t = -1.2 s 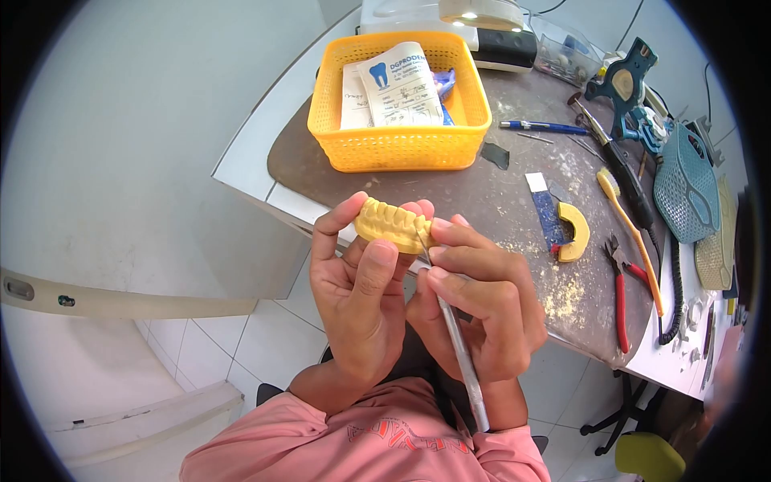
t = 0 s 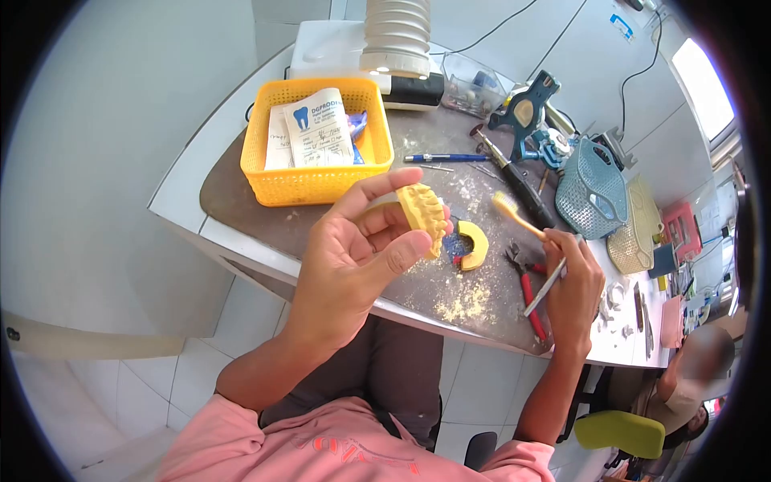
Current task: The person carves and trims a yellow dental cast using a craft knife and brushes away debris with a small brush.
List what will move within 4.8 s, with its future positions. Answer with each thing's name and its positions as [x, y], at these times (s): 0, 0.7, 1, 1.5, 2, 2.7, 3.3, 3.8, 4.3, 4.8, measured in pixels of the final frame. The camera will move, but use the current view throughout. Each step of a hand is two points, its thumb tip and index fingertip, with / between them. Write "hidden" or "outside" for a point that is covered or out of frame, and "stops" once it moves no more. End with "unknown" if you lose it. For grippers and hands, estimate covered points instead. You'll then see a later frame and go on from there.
yellow dental cast with teeth: [424, 217] [434, 228] [431, 228] [246, 254] [258, 246] [285, 257] stops
silver craft knife: [551, 282] [547, 292] [548, 279] [396, 347] [380, 344] [348, 335] [342, 330] [339, 327] stops
left hand: [427, 235]/[413, 174] [437, 237]/[422, 184] [432, 227]/[423, 183] [238, 269]/[213, 223] [257, 259]/[231, 220] [287, 274]/[255, 227] [295, 281]/[254, 235] [295, 281]/[254, 234] [284, 276]/[258, 230] unknown
right hand: [552, 244]/[554, 234] [547, 248]/[549, 232] [556, 234]/[560, 222] [373, 315]/[387, 316] [353, 312]/[365, 312] [307, 297]/[329, 291] [302, 291]/[327, 291] [300, 286]/[325, 295] stops

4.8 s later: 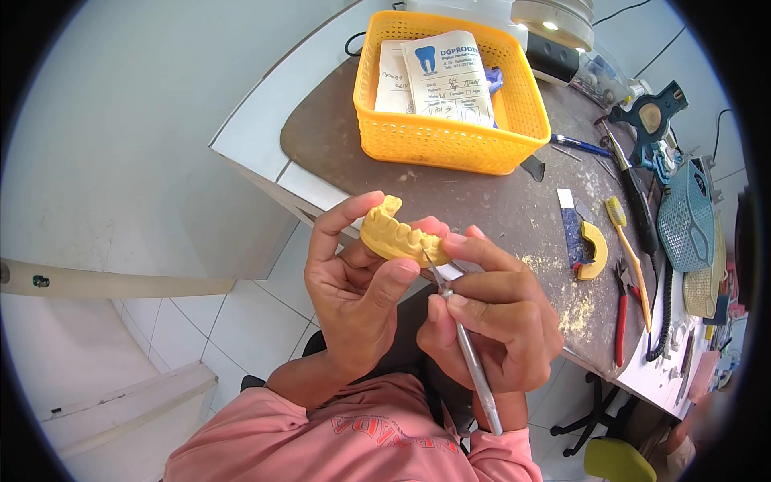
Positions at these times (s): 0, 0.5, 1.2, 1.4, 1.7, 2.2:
yellow dental cast with teeth: [401, 238] [401, 238] [410, 240] [442, 249] [497, 251] [502, 255]
silver craft knife: [465, 341] [467, 343] [602, 386] [652, 341] [655, 314] [637, 376]
yellow toothbrush: [635, 259] [635, 259] [635, 259] [635, 259] [651, 258] [604, 300]
right hand: [421, 287]/[454, 301] [424, 290]/[462, 300] [598, 357]/[614, 312] [666, 283]/[672, 275] [662, 276]/[663, 267] [611, 317]/[612, 304]

